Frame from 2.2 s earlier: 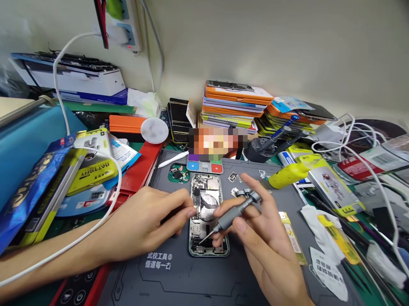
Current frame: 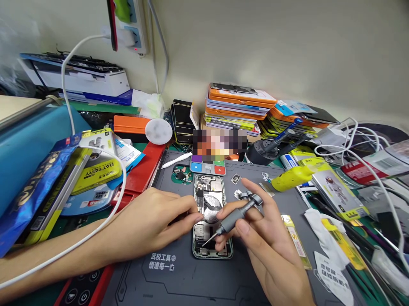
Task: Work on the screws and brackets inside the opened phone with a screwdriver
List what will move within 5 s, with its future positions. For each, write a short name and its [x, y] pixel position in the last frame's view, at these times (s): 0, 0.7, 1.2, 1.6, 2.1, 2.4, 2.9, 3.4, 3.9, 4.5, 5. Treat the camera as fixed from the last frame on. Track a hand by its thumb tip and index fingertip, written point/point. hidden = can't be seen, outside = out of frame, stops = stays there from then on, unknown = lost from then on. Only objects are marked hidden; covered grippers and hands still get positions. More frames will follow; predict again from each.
grey precision screwdriver: [235, 218] [234, 218] [234, 217] [233, 218] [241, 218] [235, 249] [224, 254] [217, 253] [211, 251] [209, 252] [208, 251]
right hand: [243, 213]/[243, 181] [242, 213]/[242, 182] [242, 211]/[244, 181] [241, 211]/[243, 181] [249, 220]/[264, 180] [229, 255]/[244, 225] [226, 258]/[229, 236] [221, 261]/[222, 236] [222, 263]/[215, 233] [217, 261]/[200, 239] [229, 261]/[211, 233]

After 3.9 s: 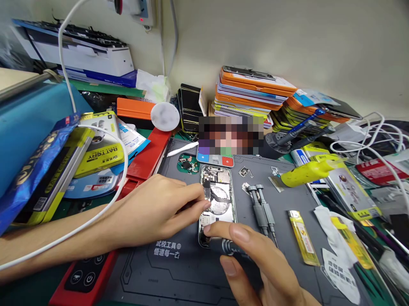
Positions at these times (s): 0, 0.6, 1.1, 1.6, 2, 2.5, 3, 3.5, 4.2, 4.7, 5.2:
left hand: [205, 202]/[190, 213] [205, 202]/[191, 215] [204, 203]/[190, 215] [204, 204]/[190, 213] [205, 202]/[190, 213] [206, 203]/[189, 214] [205, 203]/[190, 216] [206, 202]/[190, 215] [205, 202]/[187, 215] [204, 195]/[195, 208] [206, 216]/[203, 216]
right hand: [233, 257]/[234, 229] [228, 255]/[214, 233] [243, 257]/[230, 228] [242, 253]/[228, 231] [242, 270]/[216, 247] [236, 270]/[213, 250] [232, 261]/[216, 250] [233, 262]/[214, 245] [226, 259]/[212, 248] [227, 255]/[211, 243] [234, 250]/[219, 235]

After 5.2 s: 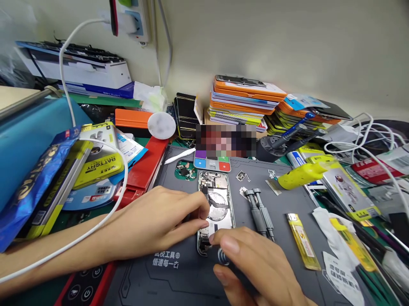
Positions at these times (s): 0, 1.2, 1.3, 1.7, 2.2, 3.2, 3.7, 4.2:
grey precision screwdriver: [222, 255] [216, 262] [217, 261] [219, 259] [219, 261] [218, 260] [220, 259] hidden
left hand: [203, 223]/[200, 222] [202, 219]/[192, 232] [203, 219]/[192, 231] [203, 218]/[192, 229] stops
right hand: [230, 257]/[213, 241] [223, 267]/[206, 257] [221, 268]/[205, 260] [226, 262]/[209, 250] [225, 265]/[206, 253] [227, 269]/[208, 249] [230, 272]/[214, 247] unknown

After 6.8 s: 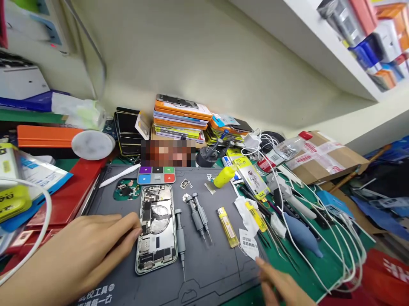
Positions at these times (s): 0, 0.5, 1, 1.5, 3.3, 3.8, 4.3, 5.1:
grey precision screwdriver: [181, 240] [181, 240] [181, 240] [181, 240] [181, 240] [181, 240] [181, 240] [187, 213]

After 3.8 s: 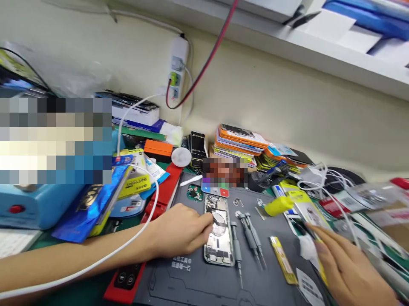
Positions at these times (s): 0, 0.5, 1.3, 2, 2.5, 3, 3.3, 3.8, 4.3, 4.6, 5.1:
grey precision screwdriver: [237, 248] [237, 248] [251, 232] [252, 220] [252, 227] [250, 226] [247, 225] [245, 223] [243, 222] [242, 222] [239, 222]
left hand: [209, 229]/[203, 231] [209, 224]/[207, 225] [211, 226]/[202, 234] [220, 219]/[210, 231] [223, 236]/[220, 240] [222, 236]/[223, 243] [224, 238]/[224, 243] [224, 238]/[224, 242] [223, 239]/[224, 243] [224, 239]/[225, 244] [223, 242]/[225, 246]
right hand: [313, 246]/[302, 231] [262, 237]/[254, 235] [249, 219]/[248, 224] [252, 219]/[264, 201] [254, 229]/[266, 209] [254, 228]/[264, 207] [254, 225]/[262, 204] [252, 221]/[257, 202] [249, 220]/[253, 200] [248, 219]/[251, 200] [247, 217]/[247, 198]

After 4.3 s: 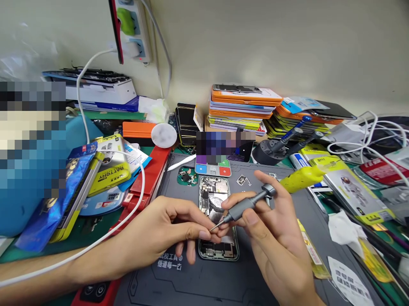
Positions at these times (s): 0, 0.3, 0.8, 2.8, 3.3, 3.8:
grey precision screwdriver: [243, 207] [241, 207] [237, 207] [227, 242] [211, 244] [216, 248]
left hand: [215, 231]/[219, 235] [216, 232]/[219, 237] [215, 236]/[219, 240] [199, 203]/[203, 218] [202, 202]/[203, 219] [203, 202]/[202, 221]
right hand: [252, 203]/[258, 174] [250, 203]/[255, 175] [249, 199]/[249, 173] [229, 246]/[222, 222] [239, 270]/[215, 225] [233, 268]/[210, 236]

